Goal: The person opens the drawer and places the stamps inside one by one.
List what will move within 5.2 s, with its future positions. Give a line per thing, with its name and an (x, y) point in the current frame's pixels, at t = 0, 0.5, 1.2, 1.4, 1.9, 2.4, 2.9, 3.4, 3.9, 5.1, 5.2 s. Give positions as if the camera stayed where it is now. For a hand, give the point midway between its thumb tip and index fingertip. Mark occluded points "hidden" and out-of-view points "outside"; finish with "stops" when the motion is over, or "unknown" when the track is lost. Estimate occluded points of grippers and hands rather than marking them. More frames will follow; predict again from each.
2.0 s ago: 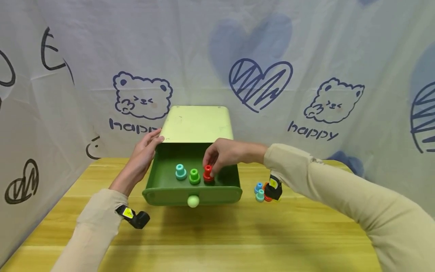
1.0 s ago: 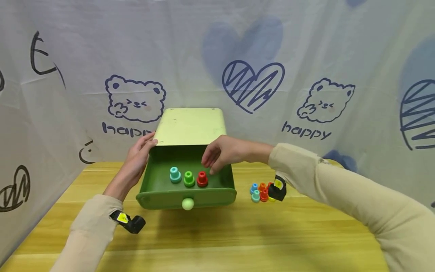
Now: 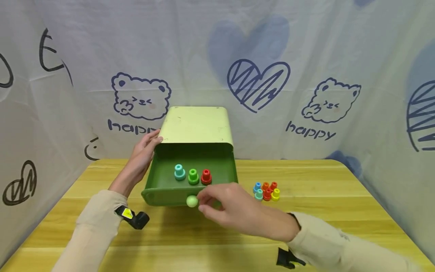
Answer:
green drawer with round knob: (192, 181) (192, 182) (193, 174) (193, 169) (193, 156) (194, 151) stops
green drawer with round knob: hidden hidden hidden (193, 172) (193, 172) (193, 172) (193, 172) (193, 172) (195, 172) (195, 181) (195, 182)
right hand: (198, 203) (193, 208) (190, 193) (190, 185) (190, 168) (191, 160) (193, 160) (195, 182) (193, 180) (193, 192) (193, 193)

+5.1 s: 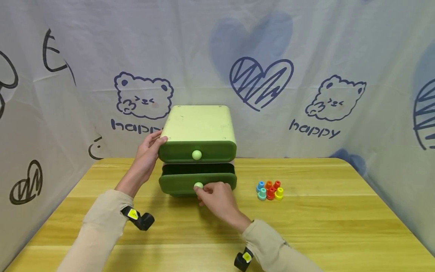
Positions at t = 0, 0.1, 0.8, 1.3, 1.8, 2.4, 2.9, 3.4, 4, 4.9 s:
green drawer with round knob: (198, 180) (198, 181) (197, 190) (196, 195) stops
right hand: (196, 191) (196, 192) (194, 208) (192, 217) (196, 225) (213, 219) (258, 180) (276, 178) (276, 183) (275, 190)

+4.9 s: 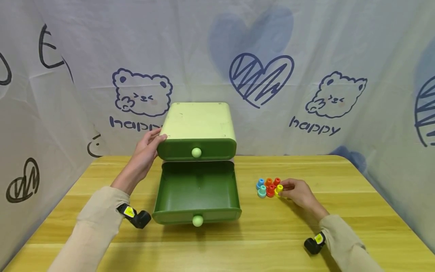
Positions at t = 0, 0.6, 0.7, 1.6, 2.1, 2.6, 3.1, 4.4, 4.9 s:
yellow stamp: (279, 190) (282, 185) (282, 184) (258, 181) (242, 178) (222, 182) (206, 186) (189, 197) (189, 198)
right hand: (275, 188) (278, 183) (278, 181) (256, 179) (240, 177) (221, 180) (207, 184) (190, 190) (195, 184)

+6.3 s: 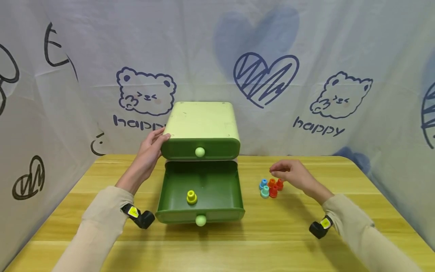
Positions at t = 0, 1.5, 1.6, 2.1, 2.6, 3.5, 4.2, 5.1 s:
red stamp: (273, 192) (274, 194) (274, 194) (276, 191) (272, 184) (255, 175) (239, 176) (219, 187)
right hand: (267, 170) (268, 190) (269, 190) (270, 186) (266, 180) (251, 171) (234, 175) (217, 185)

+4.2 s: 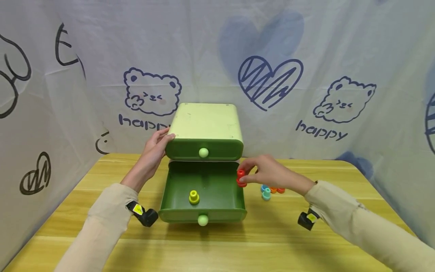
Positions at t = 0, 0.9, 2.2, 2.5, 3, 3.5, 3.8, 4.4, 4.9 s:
red stamp: (242, 178) (221, 187) (208, 193) stops
right hand: (236, 176) (219, 185) (206, 190) (206, 192) (210, 182) (230, 167) (242, 163) (260, 173) (263, 183)

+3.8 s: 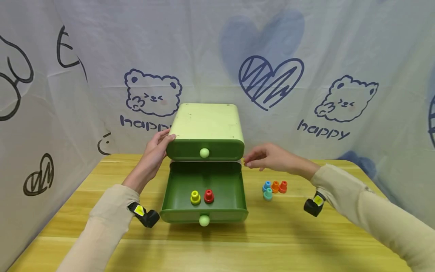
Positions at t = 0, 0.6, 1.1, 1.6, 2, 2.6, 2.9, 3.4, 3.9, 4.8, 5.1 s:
turquoise stamp: (268, 194) (268, 194) (268, 194) (268, 195) (267, 195) (267, 196) (264, 192) (261, 187) (259, 182) (243, 184) (234, 188)
right hand: (243, 163) (262, 173) (265, 183) (264, 188) (264, 189) (263, 189) (260, 187) (257, 182) (254, 179) (240, 183) (232, 186)

